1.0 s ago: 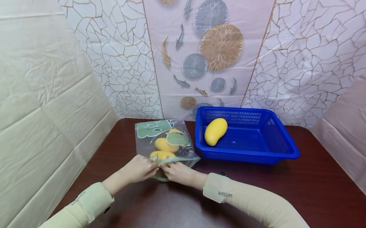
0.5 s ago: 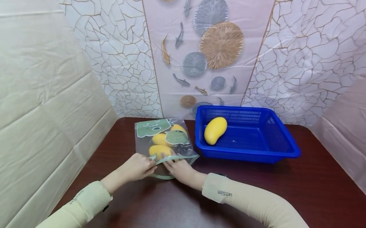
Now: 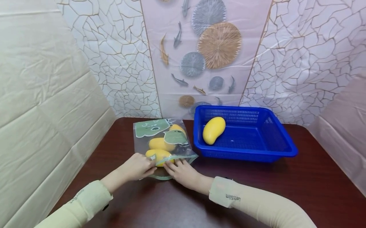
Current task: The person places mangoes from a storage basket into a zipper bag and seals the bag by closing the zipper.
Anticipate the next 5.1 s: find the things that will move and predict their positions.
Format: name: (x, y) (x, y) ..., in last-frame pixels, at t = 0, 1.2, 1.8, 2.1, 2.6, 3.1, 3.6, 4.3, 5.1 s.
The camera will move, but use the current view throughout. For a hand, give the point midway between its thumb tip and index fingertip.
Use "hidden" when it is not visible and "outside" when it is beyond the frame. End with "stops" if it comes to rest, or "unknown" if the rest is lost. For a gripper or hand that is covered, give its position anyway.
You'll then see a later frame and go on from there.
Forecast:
small yellow mango: (158, 156) (156, 160) (158, 152) (156, 160) (154, 164) stops
left hand: (156, 168) (155, 170) (155, 170) (155, 170) (155, 172) (157, 175) (159, 169) (186, 152) (205, 135)
right hand: (172, 168) (167, 173) (166, 167) (168, 177) (173, 180) (181, 184) (190, 180) (200, 161) (218, 138)

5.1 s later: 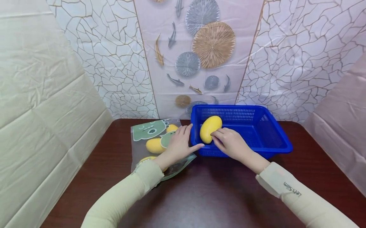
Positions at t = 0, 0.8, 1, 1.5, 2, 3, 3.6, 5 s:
large yellow mango: (210, 129) (210, 129) (210, 129) (210, 129) (210, 129) (210, 129) (210, 129) (215, 119)
left hand: (201, 134) (213, 130) (212, 131) (212, 133) (212, 135) stops
right hand: (215, 137) (226, 127) (226, 127) (231, 118) (227, 113) (219, 123) (216, 124) (223, 118)

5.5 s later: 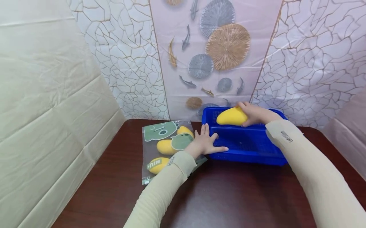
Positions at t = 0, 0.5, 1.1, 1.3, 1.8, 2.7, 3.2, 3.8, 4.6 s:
large yellow mango: (233, 117) (239, 112) (244, 111) (243, 112) (243, 116) (251, 116) (251, 120) (249, 126) (242, 133)
left hand: (225, 141) (225, 140) (225, 141) (225, 140) (224, 141) (208, 146) (195, 151) (182, 159) (168, 173)
right hand: (241, 117) (251, 112) (255, 113) (255, 114) (250, 116) (259, 115) (259, 118) (258, 124) (251, 133)

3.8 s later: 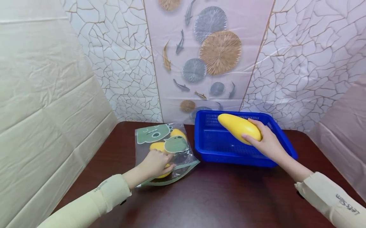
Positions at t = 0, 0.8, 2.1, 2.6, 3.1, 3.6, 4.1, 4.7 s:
small yellow mango: (158, 170) (158, 170) (158, 170) (158, 170) (157, 162) (158, 160) (157, 157) (154, 154)
large yellow mango: (240, 129) (233, 135) (200, 173) (183, 181) (174, 177) (170, 177) (169, 175) (171, 166)
left hand: (175, 162) (161, 176) (161, 166) stops
right hand: (248, 127) (242, 135) (208, 172) (190, 183) (181, 181) (179, 185) (179, 180) (173, 177)

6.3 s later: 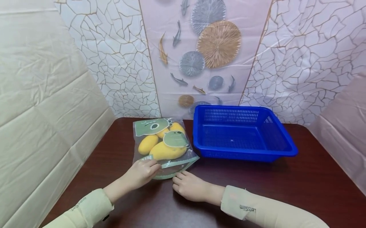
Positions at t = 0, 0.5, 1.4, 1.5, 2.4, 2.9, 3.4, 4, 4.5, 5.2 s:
left hand: (163, 167) (160, 174) (141, 178) (140, 181) (137, 178) (136, 175) (138, 167) (137, 162) (139, 162) (130, 153)
right hand: (181, 185) (184, 183) (185, 180) (184, 180) (149, 176) (146, 175) (145, 171) (145, 165) (142, 163) (158, 158)

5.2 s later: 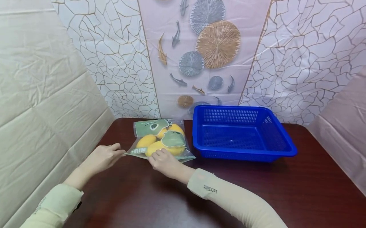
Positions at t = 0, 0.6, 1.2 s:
left hand: (129, 154) (124, 148) (118, 148)
right hand: (157, 159) (171, 155) (187, 154)

